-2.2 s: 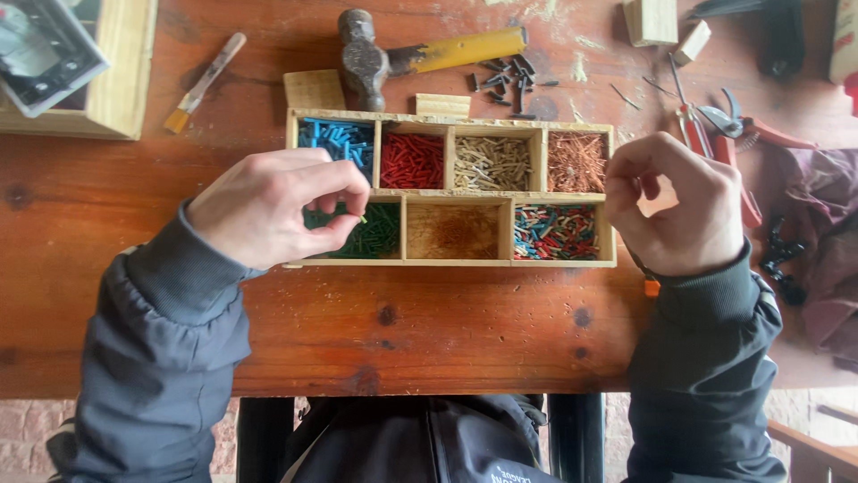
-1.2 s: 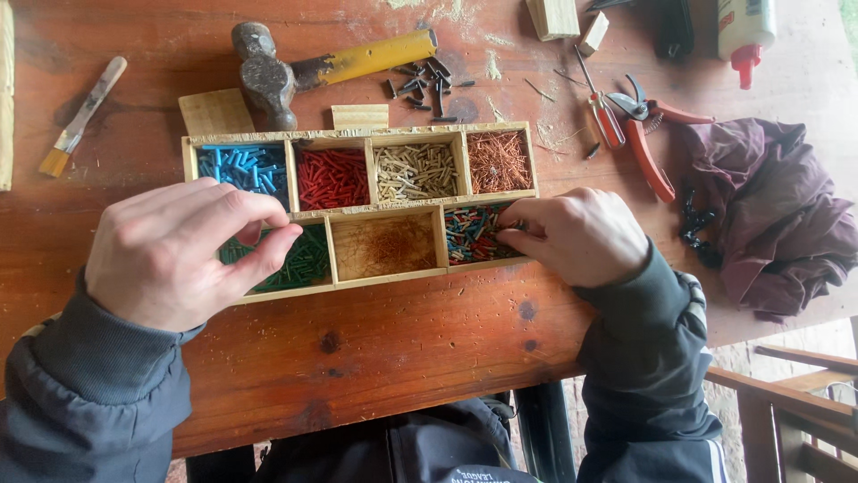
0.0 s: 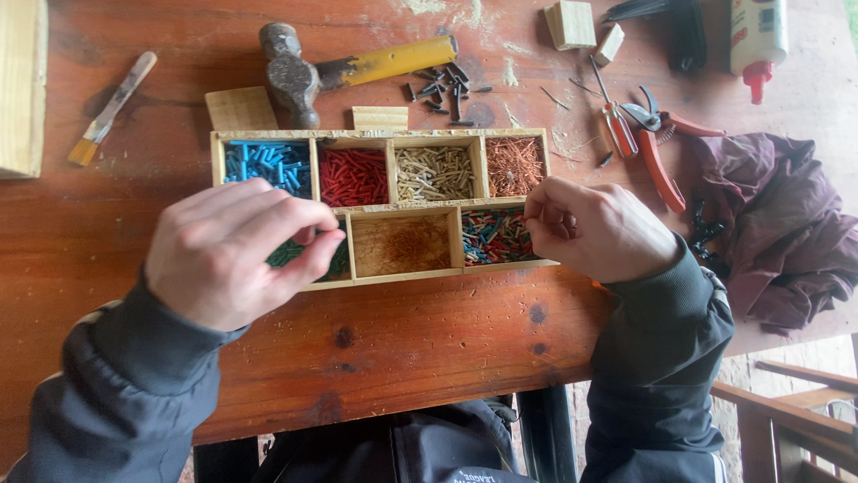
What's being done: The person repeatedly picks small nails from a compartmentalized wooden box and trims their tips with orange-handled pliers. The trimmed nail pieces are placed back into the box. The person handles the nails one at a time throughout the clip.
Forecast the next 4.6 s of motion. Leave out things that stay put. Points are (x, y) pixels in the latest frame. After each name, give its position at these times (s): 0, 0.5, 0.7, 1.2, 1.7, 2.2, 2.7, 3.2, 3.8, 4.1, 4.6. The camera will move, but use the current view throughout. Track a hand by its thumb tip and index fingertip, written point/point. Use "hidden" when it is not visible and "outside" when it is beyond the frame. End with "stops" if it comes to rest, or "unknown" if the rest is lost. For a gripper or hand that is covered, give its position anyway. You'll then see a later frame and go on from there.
orange-handled pliers: (606, 279) (606, 279) (606, 279) (606, 279) (606, 279) (640, 263) (533, 308) (477, 297) (480, 295) stops
small red nail piece: hidden hidden hidden (512, 220) (435, 244) (397, 235) (408, 248) stops
left hand: (336, 226)/(324, 228) (485, 245)/(474, 226) (510, 234)/(493, 214) (497, 226)/(491, 223) (427, 236)/(417, 240) (393, 231)/(382, 235) (405, 241)/(393, 245) (401, 233)/(390, 240) stops
right hand: (538, 229)/(535, 221) (523, 220)/(522, 220) (522, 217)/(522, 217) (526, 225)/(529, 223) (589, 296)/(621, 238) (636, 285)/(637, 253) (551, 330)/(526, 306) (495, 318)/(475, 297) (495, 315)/(477, 294) (495, 313)/(488, 299) (494, 312)/(492, 304)

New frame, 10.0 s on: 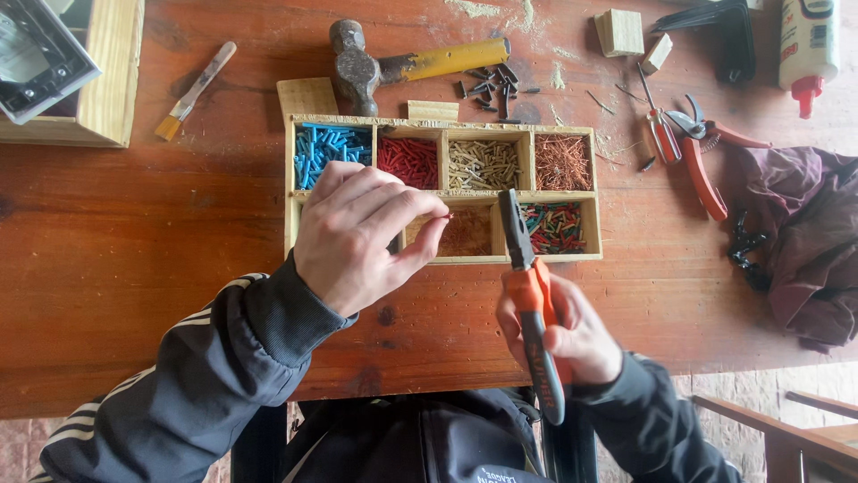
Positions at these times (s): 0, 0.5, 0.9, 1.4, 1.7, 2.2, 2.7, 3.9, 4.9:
orange-handled pliers: (527, 284) (514, 296) (509, 281) (493, 287) (492, 286) (493, 284) (496, 283) (514, 276) (498, 279)
small red nail piece: (449, 216) (453, 219) (463, 233) (466, 240) (466, 240) (462, 238) (460, 240) (456, 230) (461, 241)
left hand: (444, 206)/(434, 215) (445, 211)/(438, 220) (455, 226)/(449, 230) (461, 238)/(454, 238) (461, 237)/(452, 240) (455, 235)/(446, 241) (452, 235)/(442, 243) (449, 221)/(438, 235) (457, 235)/(448, 240)
right hand: (542, 336)/(510, 301) (532, 345)/(488, 325) (512, 326)/(463, 288) (480, 316)/(465, 313) (479, 316)/(456, 283) (473, 308)/(460, 288) (475, 300)/(478, 299) (498, 298)/(503, 319) (481, 301)/(467, 286)

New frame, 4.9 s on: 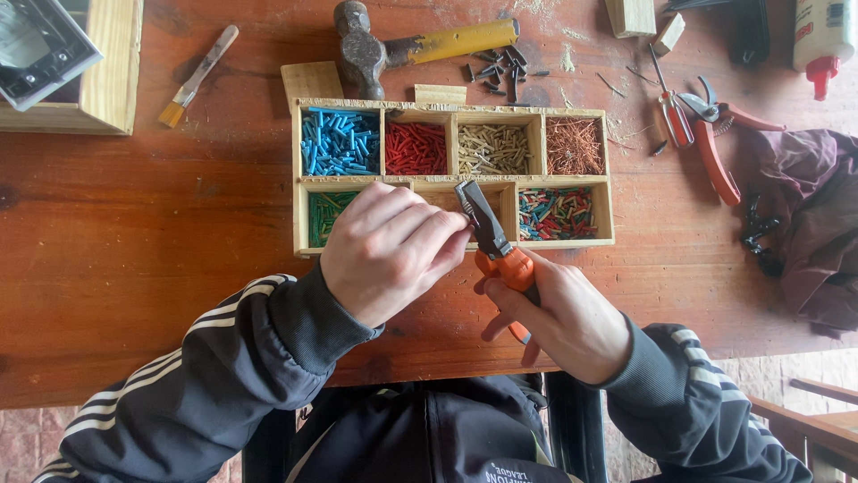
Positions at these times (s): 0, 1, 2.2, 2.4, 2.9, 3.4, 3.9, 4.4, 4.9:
orange-handled pliers: (505, 266) (516, 264) (550, 245) (553, 245) (612, 232) (639, 183) (654, 169) (681, 158) (761, 112)
small red nail piece: (469, 227) (467, 223) (453, 202) (455, 202) (419, 183) (397, 161) (401, 130) hidden hidden
left hand: (465, 221)/(456, 226) (461, 214)/(448, 229) (445, 200)/(438, 208) (449, 200)/(438, 206) (410, 176)/(404, 184) (390, 161)/(388, 160) (393, 135)/(388, 126) (305, 78)/(302, 68) (448, 195)/(438, 181)
right hand: (489, 288)/(474, 274) (497, 278)/(509, 305) (549, 250)/(580, 210) (575, 258)/(580, 203) (600, 252)/(582, 237) (650, 208)/(583, 190) (661, 195)/(599, 161) (688, 189)/(624, 150) (764, 119)/(718, 98)

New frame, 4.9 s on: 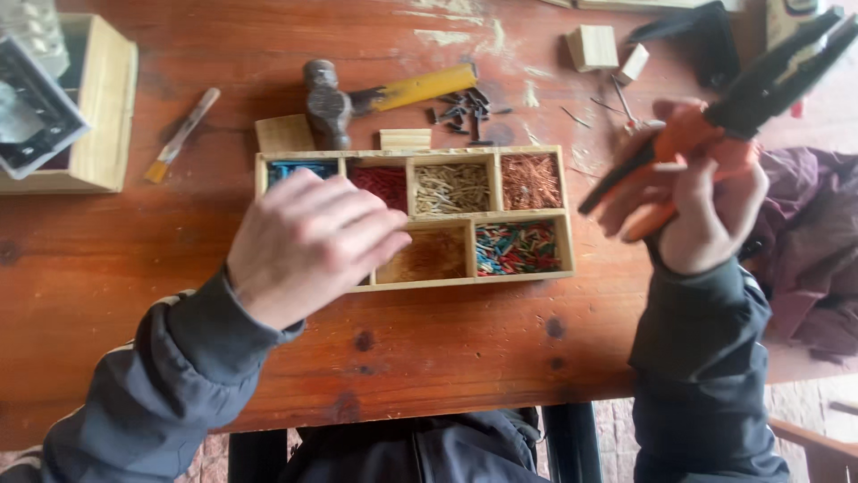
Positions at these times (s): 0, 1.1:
orange-handled pliers: (704, 144) (746, 134)
left hand: (408, 235)/(398, 222) (485, 225)/(482, 248)
right hand: (702, 152)/(665, 131) (722, 133)/(726, 91)

